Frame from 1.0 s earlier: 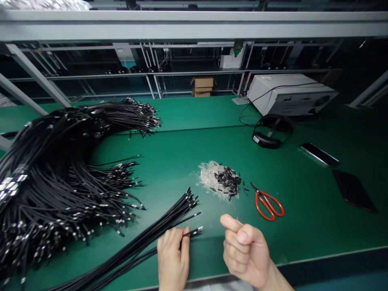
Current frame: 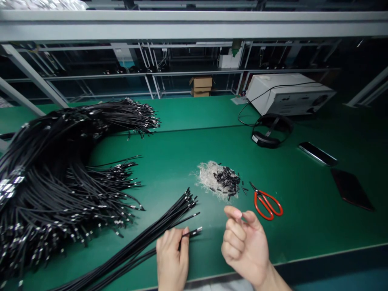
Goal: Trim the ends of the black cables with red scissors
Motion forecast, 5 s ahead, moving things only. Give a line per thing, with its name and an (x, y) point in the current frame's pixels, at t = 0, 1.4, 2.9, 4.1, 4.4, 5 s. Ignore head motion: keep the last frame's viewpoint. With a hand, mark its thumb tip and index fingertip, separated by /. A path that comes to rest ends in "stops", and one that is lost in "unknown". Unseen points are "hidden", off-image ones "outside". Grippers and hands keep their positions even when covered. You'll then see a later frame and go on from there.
small bundle of black cables: (124, 257) (109, 271) (109, 274) stops
left hand: (186, 235)/(189, 235) (184, 231)/(187, 224) (181, 235)/(185, 231) (181, 236)/(186, 234) (180, 230)/(179, 224) (180, 232)/(183, 231)
right hand: (243, 213)/(239, 221) (215, 212)/(213, 220) (219, 206)/(219, 209) (227, 183)/(227, 183) (230, 170)/(222, 170) (199, 210)/(198, 213)

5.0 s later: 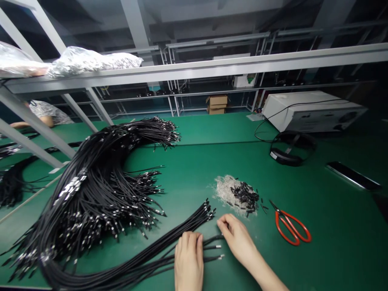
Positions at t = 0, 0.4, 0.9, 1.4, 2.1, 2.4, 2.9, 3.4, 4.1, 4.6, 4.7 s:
left hand: (200, 238)/(202, 238) (199, 239)/(202, 236) (198, 236)/(197, 222) (198, 234)/(200, 230) (196, 235)/(199, 233) (194, 236)/(199, 234) (195, 239)/(200, 234) (195, 239)/(199, 234) (190, 230)/(191, 226) (196, 237)/(196, 230) (198, 236)/(200, 231)
right hand: (218, 219)/(217, 223) (226, 217)/(230, 227) (213, 224)/(216, 222) (241, 194)/(238, 195) (226, 208)/(226, 213) (222, 214)/(222, 217) (217, 225)/(217, 223) (216, 232)/(217, 232) (231, 199)/(225, 196) (213, 219)/(213, 222) (214, 219)/(214, 224)

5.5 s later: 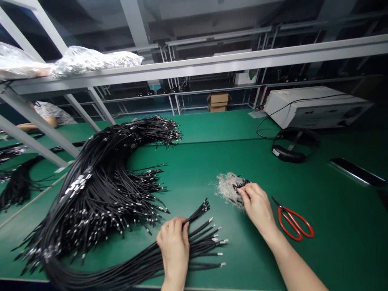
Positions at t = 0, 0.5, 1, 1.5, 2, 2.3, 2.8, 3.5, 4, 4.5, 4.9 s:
red-handled scissors: (292, 221) (292, 221) (292, 221) (292, 221) (292, 221) (292, 221) (292, 221) (292, 221) (287, 217) stops
small bundle of black cables: (138, 268) (136, 268) (138, 267) (134, 269) (135, 268) (135, 270) (135, 272) (127, 272) outside (121, 283) outside
left hand: (185, 223)/(186, 221) (184, 234)/(187, 229) (184, 239)/(186, 234) (189, 240)/(191, 234) (187, 219)/(187, 223) (190, 224)/(190, 229) (190, 225)/(190, 227) (193, 221)/(182, 203) (191, 238)/(192, 230) (188, 218)/(190, 209) (195, 226)/(197, 224)
right hand: (239, 191)/(239, 194) (211, 203)/(212, 209) (230, 195)/(227, 195) (242, 187)/(238, 187) (221, 201)/(216, 201) (216, 203)/(215, 210) (223, 202)/(221, 205) (248, 192)/(244, 188) (284, 221)/(288, 208) (289, 219)/(290, 213) (288, 219)/(289, 212)

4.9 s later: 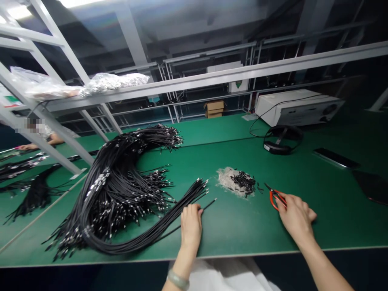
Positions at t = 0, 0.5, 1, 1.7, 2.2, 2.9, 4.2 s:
red-handled scissors: (276, 198) (274, 198) (292, 207) (236, 210) (238, 210) (241, 212) (239, 215)
small bundle of black cables: (142, 238) (166, 215) stops
single black cable: (170, 233) (185, 226) (184, 226) (180, 225) (181, 229) stops
left hand: (200, 211)/(202, 210) (217, 211)/(216, 213) unknown
right hand: (279, 199)/(280, 195) (277, 194)/(276, 192) (289, 203)/(284, 197) (227, 199)/(230, 207) (228, 200)/(228, 207) (229, 203)/(230, 210) (227, 206)/(227, 211)

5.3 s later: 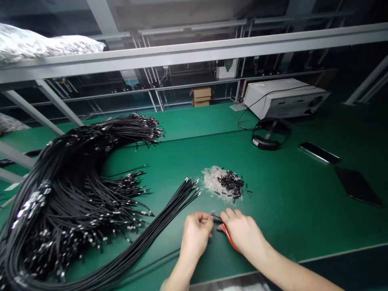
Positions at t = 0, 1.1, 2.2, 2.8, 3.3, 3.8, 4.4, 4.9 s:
red-handled scissors: (229, 234) (234, 226) (237, 238) (239, 237) (239, 246) (238, 245) (234, 238) (230, 246)
single black cable: (152, 264) (151, 271) (153, 272) (145, 278) (151, 274) (151, 276) (152, 275) (148, 282)
left hand: (213, 217)/(214, 223) (214, 220)/(215, 225) (214, 229)/(216, 233) (218, 239)/(222, 251) (217, 236)/(218, 239) (215, 235)/(218, 238) (215, 232)/(216, 233) (216, 230)/(214, 235)
right hand: (223, 225)/(225, 223) (221, 213)/(221, 221) (217, 224)/(218, 231) (219, 234)/(221, 240) (218, 226)/(217, 232) (215, 232)/(217, 234) (220, 227)/(221, 231) (221, 234)/(224, 234)

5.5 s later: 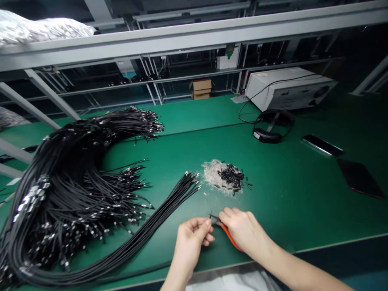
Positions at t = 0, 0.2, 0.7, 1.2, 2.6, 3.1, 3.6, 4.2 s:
red-handled scissors: (228, 233) (235, 226) (240, 232) (220, 220) (226, 228) (233, 219) (229, 223) (233, 224)
single black cable: hidden hidden hidden (148, 249) (152, 258) (152, 257) (152, 256) (149, 260)
left hand: (213, 219)/(213, 223) (213, 220)/(214, 224) (186, 203)/(188, 202) (200, 218)/(203, 217) (208, 214)/(211, 222) (209, 215)/(209, 217) (209, 217)/(212, 219) (214, 227)/(218, 236)
right hand: (223, 220)/(224, 225) (218, 213)/(221, 219) (224, 223)/(230, 229) (205, 206)/(207, 214) (221, 219)/(223, 218) (217, 204)/(218, 211) (210, 209)/(213, 214) (213, 220)/(215, 224)

